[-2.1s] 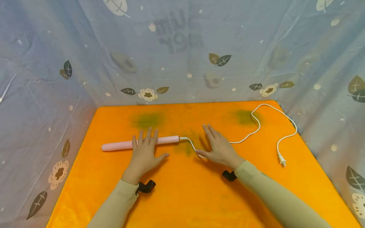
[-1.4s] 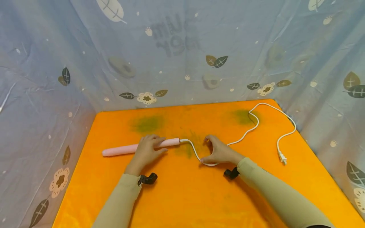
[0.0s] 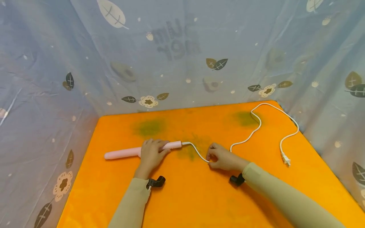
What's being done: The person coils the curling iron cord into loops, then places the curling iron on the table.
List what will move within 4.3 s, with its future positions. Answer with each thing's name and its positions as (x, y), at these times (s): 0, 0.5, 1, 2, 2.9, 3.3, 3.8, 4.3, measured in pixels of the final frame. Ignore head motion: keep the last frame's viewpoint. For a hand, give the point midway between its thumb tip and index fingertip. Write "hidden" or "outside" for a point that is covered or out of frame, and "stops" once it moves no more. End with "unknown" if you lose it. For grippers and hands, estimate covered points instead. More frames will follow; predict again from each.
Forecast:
pink curling iron with white cord: (144, 151) (144, 150) (147, 150) (159, 154) (161, 151) (160, 148) (157, 148) (158, 153)
left hand: (170, 146) (170, 146) (169, 144) (183, 154) (181, 149) (180, 145) (178, 144) (181, 151)
right hand: (209, 164) (208, 163) (203, 163) (190, 150) (197, 143) (197, 149) (199, 158) (194, 159)

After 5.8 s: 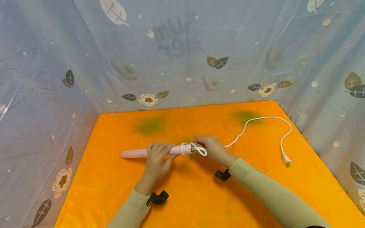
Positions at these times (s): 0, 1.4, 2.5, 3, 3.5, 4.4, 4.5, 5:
left hand: (178, 151) (180, 146) (182, 154) (181, 158) (181, 158) (178, 143) stops
right hand: (194, 148) (194, 160) (193, 146) (191, 145) (191, 147) (192, 152) (192, 154) (194, 159)

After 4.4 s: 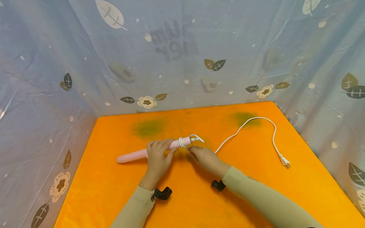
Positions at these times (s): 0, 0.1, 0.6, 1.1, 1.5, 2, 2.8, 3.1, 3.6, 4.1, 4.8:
pink curling iron with white cord: (155, 150) (154, 150) (155, 151) (156, 155) (157, 158) (157, 160) (156, 155) (155, 153) (155, 152) (150, 155) (152, 159)
left hand: (177, 145) (176, 144) (178, 145) (181, 152) (182, 158) (182, 161) (179, 154) (177, 150) (177, 148) (173, 149) (177, 157)
right hand: (190, 154) (191, 156) (192, 161) (188, 159) (189, 151) (190, 143) (192, 151) (188, 155) (187, 162) (186, 163) (183, 149)

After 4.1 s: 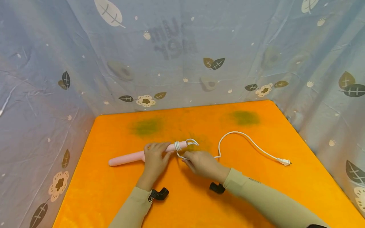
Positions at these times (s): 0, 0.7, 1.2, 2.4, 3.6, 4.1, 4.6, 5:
pink curling iron with white cord: (149, 154) (151, 158) (152, 159) (153, 154) (151, 153) (152, 153) (154, 158) (155, 162)
left hand: (172, 148) (176, 156) (177, 157) (175, 150) (173, 149) (174, 149) (177, 156) (178, 161)
right hand: (185, 162) (183, 148) (181, 141) (190, 153) (185, 161) (182, 156) (182, 148) (188, 136)

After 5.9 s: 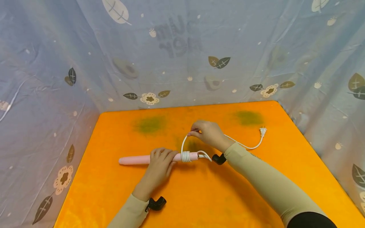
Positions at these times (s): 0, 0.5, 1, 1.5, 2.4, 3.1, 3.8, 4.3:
pink curling iron with white cord: (159, 159) (157, 153) (156, 151) (157, 151) (157, 156) (157, 161) (157, 154) (155, 149)
left hand: (178, 158) (174, 151) (173, 148) (174, 147) (178, 156) (176, 162) (173, 153) (171, 145)
right hand: (191, 135) (193, 149) (188, 161) (188, 161) (187, 154) (187, 142) (192, 150) (187, 161)

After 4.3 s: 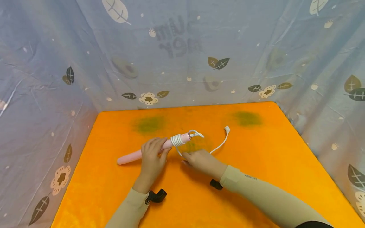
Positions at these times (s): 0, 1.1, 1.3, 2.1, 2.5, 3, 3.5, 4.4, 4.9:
pink curling iron with white cord: (155, 149) (153, 152) (154, 152) (159, 159) (161, 163) (164, 161) (160, 153) (153, 149) (155, 151)
left hand: (170, 145) (172, 148) (172, 149) (178, 159) (180, 164) (180, 164) (175, 151) (170, 142) (173, 146)
right hand: (186, 161) (188, 159) (188, 160) (186, 148) (188, 147) (188, 145) (195, 152) (192, 164) (181, 160)

